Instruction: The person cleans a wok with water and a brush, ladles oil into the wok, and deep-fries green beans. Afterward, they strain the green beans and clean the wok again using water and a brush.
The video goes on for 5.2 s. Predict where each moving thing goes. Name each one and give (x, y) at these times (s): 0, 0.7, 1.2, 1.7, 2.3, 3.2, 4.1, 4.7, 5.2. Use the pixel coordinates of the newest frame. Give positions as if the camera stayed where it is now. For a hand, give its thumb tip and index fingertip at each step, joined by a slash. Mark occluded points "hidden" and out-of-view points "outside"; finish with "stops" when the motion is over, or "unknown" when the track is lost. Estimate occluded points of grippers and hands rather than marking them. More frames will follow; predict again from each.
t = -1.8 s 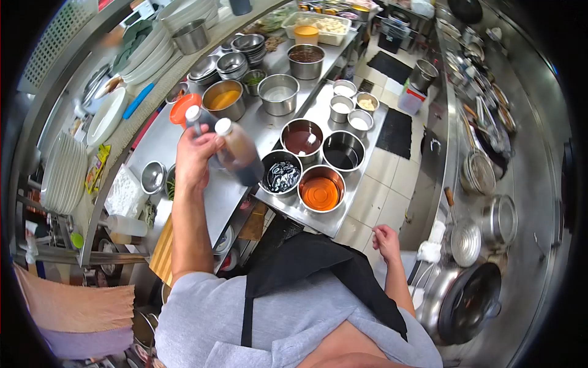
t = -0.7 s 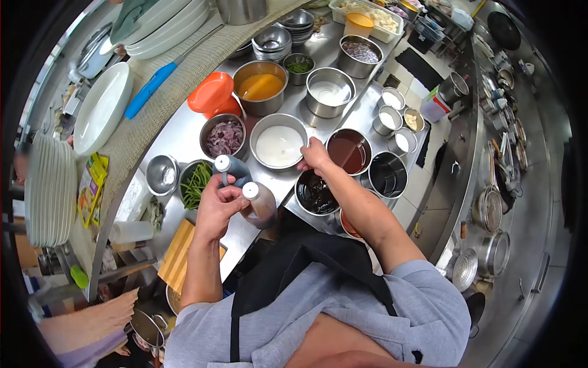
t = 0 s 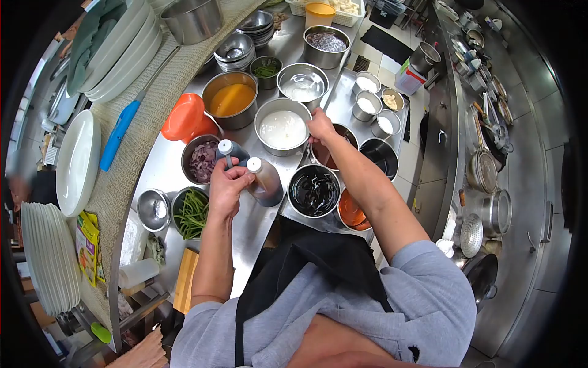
dark sauce squeeze bottle: (234, 154) (242, 147) (237, 150) (299, 192) hidden hidden hidden hidden hidden
perforated skimmer with wooden handle: (471, 235) (471, 235) (471, 235) (471, 235) (471, 235) (472, 231) (511, 239) (479, 287) (483, 279)
long steel ladle: hidden hidden hidden (454, 339) (453, 338) (525, 229) (521, 280) (500, 312) (529, 250)
left hand: (251, 175)/(238, 160) (259, 169)/(246, 152) (228, 149)/(230, 154) (292, 152)/(268, 128) (472, 243)/(473, 237) (451, 228)/(453, 221) (497, 246)/(497, 243) (482, 282)/(475, 282) (466, 226)/(465, 225)
right hand: (309, 122)/(313, 116) (297, 194)/(294, 192) (307, 201)/(303, 199) (417, 270)/(415, 267) (391, 339)/(387, 339) (498, 239)/(502, 241) (510, 298)/(508, 297) (447, 334)/(457, 334) (498, 275)/(501, 276)

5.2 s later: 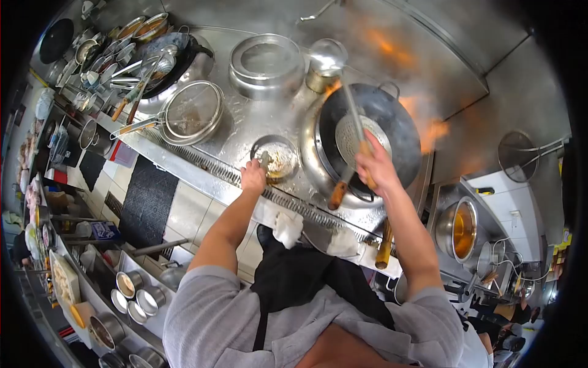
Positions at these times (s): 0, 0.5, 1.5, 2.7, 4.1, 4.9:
long steel ladle: (328, 57) (249, 56) (270, 49) (271, 96) (397, 97) (422, 210)
shallow round metal sieve: (275, 157) (261, 153) (264, 124) (264, 123) (266, 169) (281, 173)
left hand: (262, 174)/(261, 172) (249, 155)/(250, 152) (261, 149)/(258, 136) (264, 145)/(261, 145) (280, 179)/(277, 184) (346, 182)/(343, 176)
right hand: (358, 159)/(365, 133) (279, 96)/(279, 91) (267, 95)/(271, 89) (330, 193)/(335, 164) (422, 159)/(419, 149) (385, 288)/(399, 274)

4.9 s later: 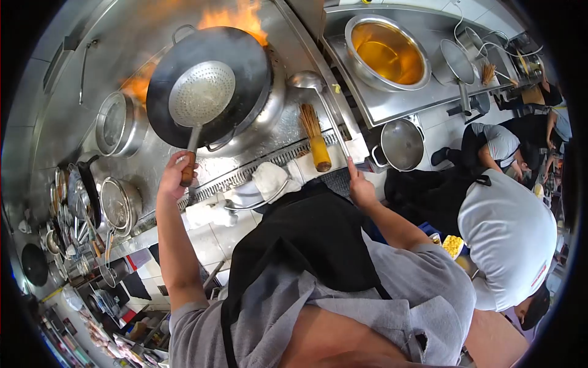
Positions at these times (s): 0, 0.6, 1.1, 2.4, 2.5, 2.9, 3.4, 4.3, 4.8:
perforated skimmer with wooden handle: (202, 93) (209, 88) (202, 86) (203, 101) (206, 101) (205, 100) (197, 101) (166, 185) (166, 185)
bamboo wok brush: (315, 138) (316, 125) (192, 108) (212, 66) (196, 57) (194, 66) (200, 44) (184, 124) (176, 105)
left hand: (187, 157)/(188, 152) (184, 156)/(183, 148) (182, 152)/(183, 144) (170, 167)/(173, 157) (168, 168)/(173, 158) (167, 168)/(174, 159) (164, 166)/(162, 153) (202, 233)/(183, 230) (209, 219)/(204, 213)
right hand: (352, 184)/(353, 158) (320, 150)/(323, 125) (194, 111)/(203, 101) (226, 63)/(217, 58) (210, 59)/(201, 52) (204, 65)/(204, 61) (211, 45)/(215, 38) (189, 126)/(190, 115) (190, 115)/(186, 100)

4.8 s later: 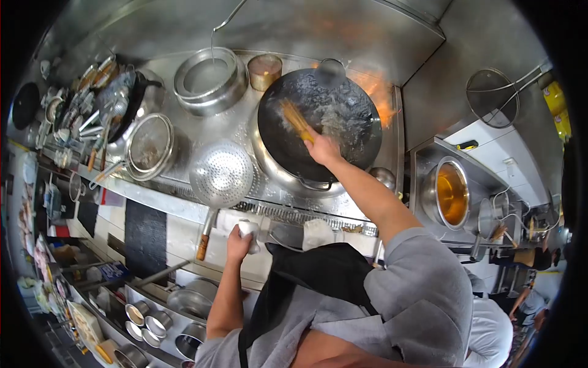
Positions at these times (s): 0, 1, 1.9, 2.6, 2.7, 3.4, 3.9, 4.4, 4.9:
bamboo wok brush: (299, 123) (305, 140) (306, 161) (354, 152) (347, 129) (303, 108) (299, 151) (302, 124) (337, 89)
white cloth: (248, 232) (300, 183) (257, 152) (261, 154) (261, 154) (264, 158) (263, 157) (266, 160) (268, 163)
left hand: (251, 236)/(246, 225) (306, 180)/(300, 178) (271, 157)/(254, 152) (274, 162)/(257, 155) (274, 161)/(258, 154) (276, 166)/(261, 158) (276, 154)/(265, 153) (278, 162)/(273, 157) (282, 164)/(277, 162)
right hand: (307, 143)/(310, 127) (315, 153)/(315, 143) (321, 169)/(315, 154) (349, 149)/(350, 147) (342, 132)/(344, 128) (310, 127)/(314, 112) (309, 158)/(307, 145) (312, 139)/(316, 129) (346, 106)/(352, 103)

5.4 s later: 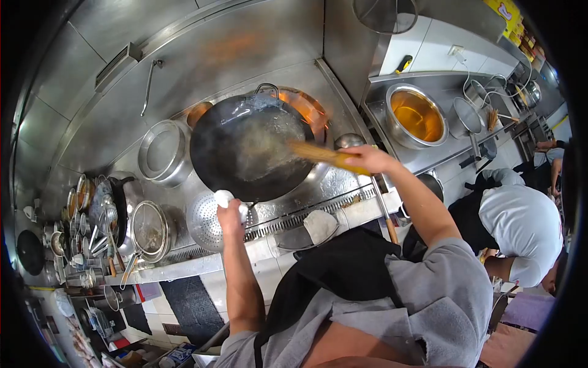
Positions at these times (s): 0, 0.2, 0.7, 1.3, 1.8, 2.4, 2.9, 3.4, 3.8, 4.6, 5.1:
black wok: (253, 148) (257, 146) (253, 135) (281, 140) (268, 138) stops
bamboo wok brush: (329, 156) (366, 147) (373, 151) (343, 146) (301, 76) (306, 85) (250, 160) (243, 151) (292, 50) (245, 159) (288, 116)
white cloth: (228, 201) (217, 197) (215, 185) (246, 222) (271, 191) (277, 186) (276, 190) stops
left hand: (237, 201)/(234, 197) (227, 197)/(224, 196) (232, 190)/(224, 184) (255, 219)/(237, 207) (274, 185)/(276, 187) (278, 182)/(279, 185) (278, 182)/(277, 184) (274, 183)/(276, 186) stops
right hand: (345, 163)/(342, 152) (381, 156)/(378, 149) (388, 159)/(383, 153) (349, 143)/(344, 145) (296, 82)/(298, 80) (305, 90)/(311, 82) (261, 165)/(257, 155) (250, 159)/(251, 149) (293, 72)/(299, 63) (257, 165)/(252, 153) (285, 128)/(288, 122)

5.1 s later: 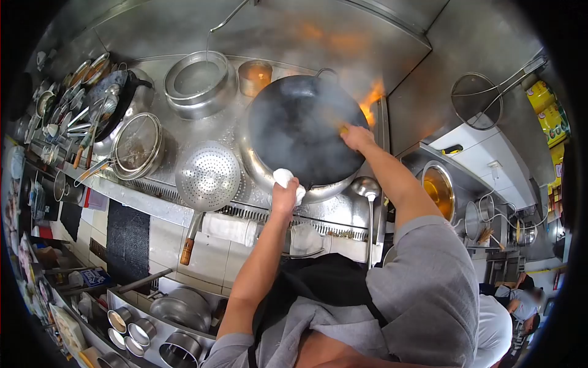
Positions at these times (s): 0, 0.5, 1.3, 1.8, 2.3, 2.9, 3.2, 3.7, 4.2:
bamboo wok brush: (340, 127) (392, 72) (311, 128) (413, 135) (349, 231) stops
white cloth: (288, 182) (286, 184) (289, 182) (242, 223) (247, 222) (248, 228) stops
fine mesh strainer with wire handle: (137, 143) (137, 143) (137, 143) (137, 143) (137, 143) (137, 143) (139, 144) (131, 141) (155, 79)
left hand: (296, 178)/(296, 181) (294, 179)/(295, 183) (295, 179)/(295, 183) (247, 230)/(239, 215) (251, 233)/(242, 212) (97, 169)/(92, 156) (98, 176)/(98, 168) (121, 217)/(120, 214) (137, 202)/(136, 187)
right hand: (334, 136)/(338, 133) (384, 92)/(393, 92) (312, 137)/(316, 133) (407, 153)/(415, 142) (353, 248)/(356, 235) (344, 278)/(353, 278) (347, 288)/(350, 283) (347, 286)/(354, 276) (345, 281)/(348, 275)

